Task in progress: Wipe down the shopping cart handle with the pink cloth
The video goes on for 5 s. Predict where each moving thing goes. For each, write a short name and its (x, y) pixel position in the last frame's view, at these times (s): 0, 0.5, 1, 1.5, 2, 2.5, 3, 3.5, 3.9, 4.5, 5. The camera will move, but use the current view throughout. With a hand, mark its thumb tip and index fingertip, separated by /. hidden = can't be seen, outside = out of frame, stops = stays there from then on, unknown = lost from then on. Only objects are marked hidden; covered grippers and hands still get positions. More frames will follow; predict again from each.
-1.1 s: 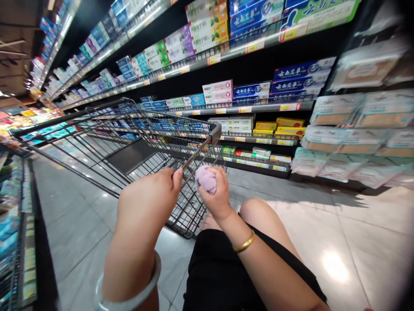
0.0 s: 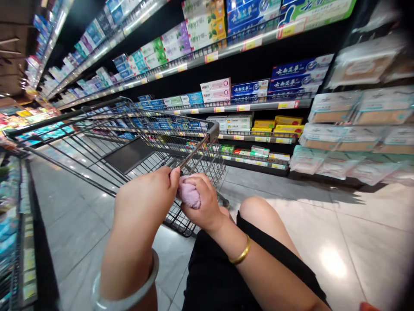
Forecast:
pink cloth: (189, 194) (184, 206) (187, 200) (194, 185) (201, 180) (205, 176) (206, 173) (201, 176) (203, 176) (192, 193) (206, 179)
left hand: (175, 171)/(166, 185) (175, 172)/(167, 185) (174, 173)/(166, 186) (174, 172)/(166, 185) (174, 172)/(166, 186) (174, 172)/(166, 187) (174, 172)/(166, 187) (174, 172)/(165, 186) (172, 173)/(164, 188) (180, 167)/(172, 179) (196, 151)/(188, 156)
right hand: (186, 200)/(184, 184) (179, 211)/(175, 194) (183, 207)/(178, 191) (191, 194)/(190, 180) (197, 188)/(197, 174) (200, 183)/(203, 170) (203, 181)/(205, 167) (197, 185)/(198, 170) (199, 185)/(200, 171) (189, 199)/(186, 182) (202, 184)/(201, 169)

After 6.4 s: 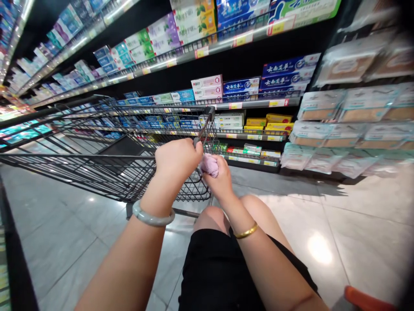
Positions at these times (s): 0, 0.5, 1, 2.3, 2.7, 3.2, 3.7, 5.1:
pink cloth: (210, 165) (211, 165) hidden (235, 160) (237, 158) (243, 160) (252, 160) (258, 139)
black wire shopping cart: (123, 154) (122, 154) (121, 155) (128, 153) (132, 149) (142, 147) (156, 146) (161, 147)
left hand: (198, 143)/(190, 151) (199, 142)/(191, 150) (199, 142)/(191, 150) (237, 130)/(220, 138) (233, 139)/(213, 148) (243, 132)/(224, 141) (241, 123)/(219, 134) (252, 119)/(226, 131)

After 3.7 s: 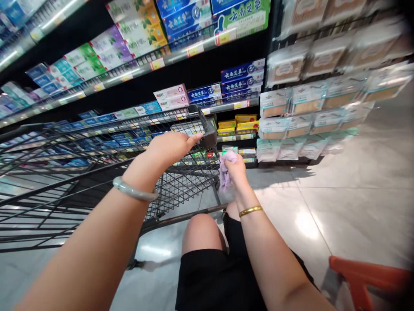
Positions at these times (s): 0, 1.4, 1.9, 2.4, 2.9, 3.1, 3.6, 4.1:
pink cloth: (226, 165) (224, 147) (207, 155) (222, 151) (231, 148) (240, 147) (241, 151) (230, 155)
black wire shopping cart: (107, 180) (114, 178) (115, 178) (113, 179) (117, 179) stops
left hand: (202, 134)/(186, 148) (212, 129)/(193, 143) (216, 129)/(195, 145) (223, 131)/(201, 145) (228, 131)/(205, 145) stops
right hand: (225, 161)/(228, 156) (220, 149)/(229, 138) (204, 159)/(214, 142) (219, 156)/(224, 146) (214, 157)/(228, 140) (229, 150)/(245, 133) (234, 153)/(244, 137) (225, 158)/(232, 144)

